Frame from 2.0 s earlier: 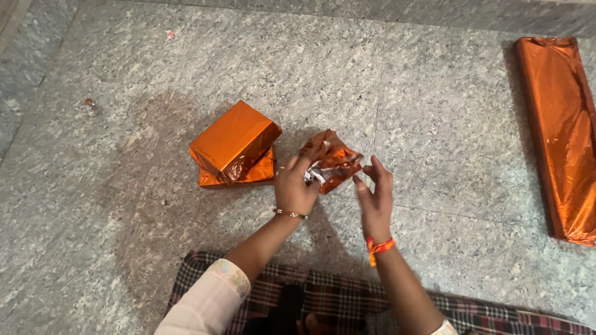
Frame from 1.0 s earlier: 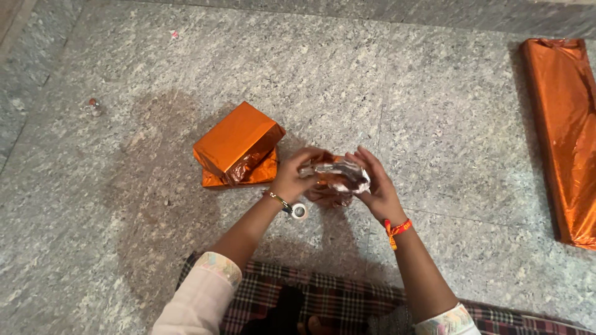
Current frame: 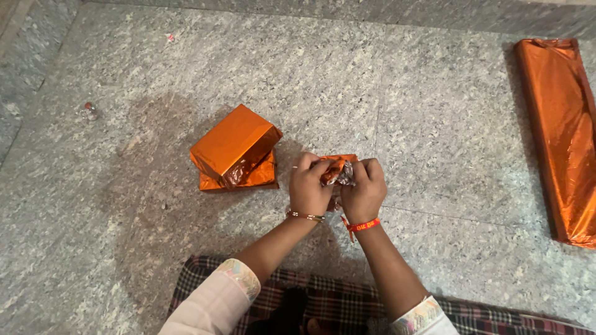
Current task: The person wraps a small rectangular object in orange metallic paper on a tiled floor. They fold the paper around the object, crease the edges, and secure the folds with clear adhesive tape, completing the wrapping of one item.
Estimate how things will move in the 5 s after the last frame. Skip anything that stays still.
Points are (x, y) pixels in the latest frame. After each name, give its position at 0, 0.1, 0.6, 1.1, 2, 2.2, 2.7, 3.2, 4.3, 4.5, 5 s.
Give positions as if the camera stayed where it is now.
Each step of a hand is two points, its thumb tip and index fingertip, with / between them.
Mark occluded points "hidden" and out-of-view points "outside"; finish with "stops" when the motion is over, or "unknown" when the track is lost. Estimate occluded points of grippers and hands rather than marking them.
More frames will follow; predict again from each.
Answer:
small roll of clear tape: (297, 214) (297, 214) (297, 214) (297, 214) (297, 214) hidden hidden hidden (290, 210) (297, 208) (331, 209)
left hand: (329, 179)/(332, 162) (331, 176)/(334, 160) (320, 183)/(327, 155) (327, 166)/(331, 154) (329, 188)/(334, 161) (327, 180)/(332, 165) (329, 185)/(330, 175) (325, 180)/(327, 172) (284, 215)/(288, 213) (287, 218)/(294, 212) (324, 223)/(323, 213)
right hand: (352, 181)/(352, 163) (352, 179)/(353, 164) (348, 171)/(353, 161) (347, 168)/(346, 157) (340, 185)/(339, 182) (345, 181)/(341, 174) (343, 168)/(340, 165) (343, 177)/(340, 171) (340, 173)/(335, 172) stops

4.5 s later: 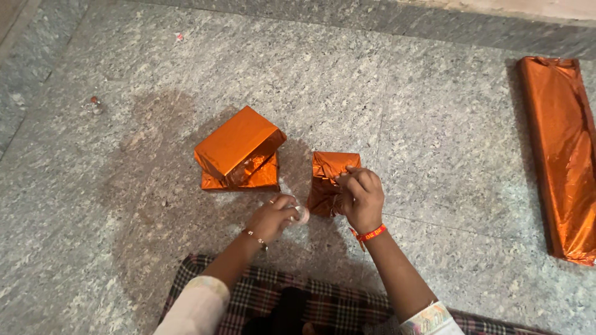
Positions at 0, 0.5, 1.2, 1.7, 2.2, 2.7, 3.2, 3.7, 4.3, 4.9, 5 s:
small roll of clear tape: (300, 214) (335, 217) (342, 205) (346, 204) (347, 201) (347, 201) (356, 196) (358, 195) (351, 199) (340, 203) (338, 203)
left hand: (289, 223)/(297, 218) (327, 231)/(327, 221) (335, 218)/(334, 207) (333, 216)/(337, 201) (344, 211)/(343, 203) (341, 209)/(336, 202) (344, 211)/(348, 197) (341, 206)/(350, 196) (344, 211)/(346, 205) (341, 204)/(335, 215) (337, 205)/(334, 213)
right hand: (346, 182)/(340, 180) (346, 185)/(340, 178) (344, 200)/(340, 179) (343, 197)/(340, 179) (344, 197)/(340, 179) (342, 194)/(339, 177) (349, 184)/(342, 175) (352, 182)/(343, 177) (344, 188)/(340, 178) (338, 197)/(338, 180) (340, 200)/(339, 181)

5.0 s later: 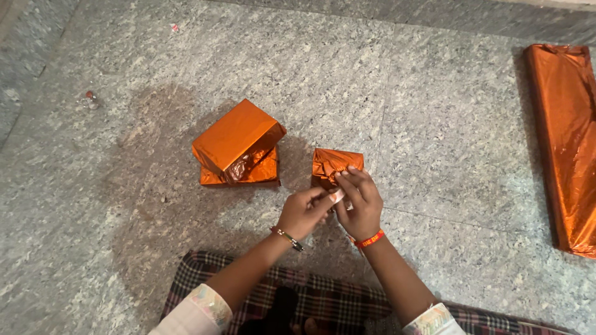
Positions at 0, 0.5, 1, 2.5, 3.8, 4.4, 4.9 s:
left hand: (335, 199)/(333, 206) (328, 205)/(335, 202) (325, 205)/(334, 201) (333, 206)/(335, 204) (327, 206)/(332, 206) (329, 208)/(331, 209) (327, 200)/(330, 205)
right hand: (339, 193)/(337, 174) (343, 191)/(339, 175) (343, 190)/(338, 176) (340, 194)/(333, 181) (334, 196)/(330, 183) stops

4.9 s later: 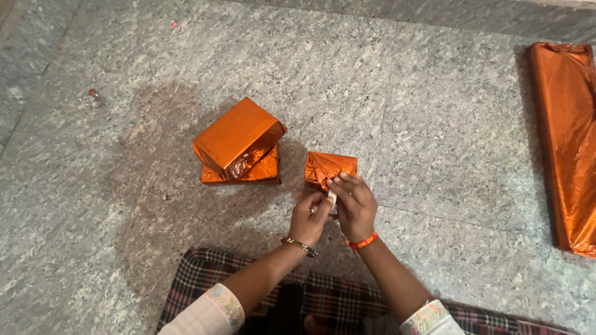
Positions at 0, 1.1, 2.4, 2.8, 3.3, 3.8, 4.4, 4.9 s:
small roll of clear tape: (332, 199) (328, 201) (342, 194) (345, 194) (346, 192) (349, 199) (347, 200) (342, 195)
left hand: (330, 199)/(332, 204) (325, 187)/(327, 175) (323, 183)/(329, 179) (327, 184)/(333, 181) (322, 195)/(332, 182) (333, 184)/(331, 182) (339, 179)/(329, 179) (337, 178)/(328, 176)
right hand: (335, 194)/(329, 182) (333, 193)/(331, 183) (339, 192)/(349, 183) (340, 188)/(353, 179) (343, 185)/(352, 181) (339, 186)/(342, 179) (338, 191)/(341, 176) (335, 193)/(345, 170)

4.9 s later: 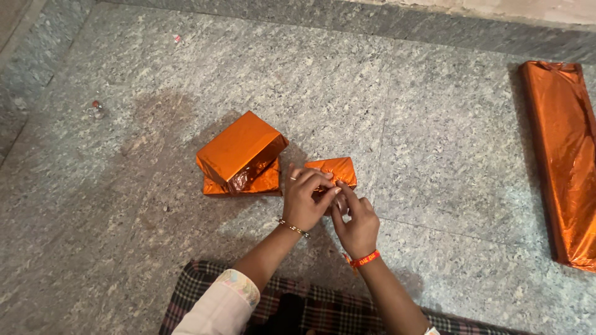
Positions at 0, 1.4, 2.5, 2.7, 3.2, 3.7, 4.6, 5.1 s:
small roll of clear tape: (342, 206) hidden (330, 211) (332, 210) (331, 217) stops
left hand: (337, 190)/(328, 187) (339, 185)/(328, 181) (326, 210)/(324, 212) (331, 207)/(329, 214) (331, 205)/(326, 213) (328, 206)/(323, 213) (329, 209)/(326, 218) (329, 208)/(327, 216)
right hand: (335, 204)/(344, 182) (337, 194)/(338, 206) (336, 201)/(332, 212) (337, 205)/(332, 210) (343, 216)/(339, 218) (384, 231)/(386, 228) (376, 221)/(363, 209) (380, 220)/(361, 212)

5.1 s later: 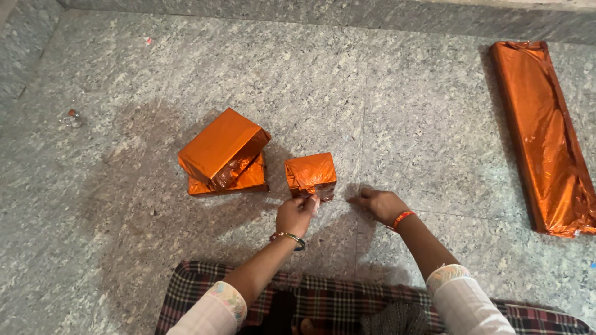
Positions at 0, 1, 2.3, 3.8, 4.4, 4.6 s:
left hand: (316, 197)/(315, 205) (314, 195)/(312, 198) (314, 198)/(314, 201) (313, 203)/(310, 203) (321, 207)/(325, 207) (323, 207)/(322, 204)
right hand: (367, 205)/(348, 199) (333, 200)/(332, 195) (328, 197)/(321, 192) (355, 208)/(355, 201) (326, 216)/(330, 205) (326, 216)/(332, 207)

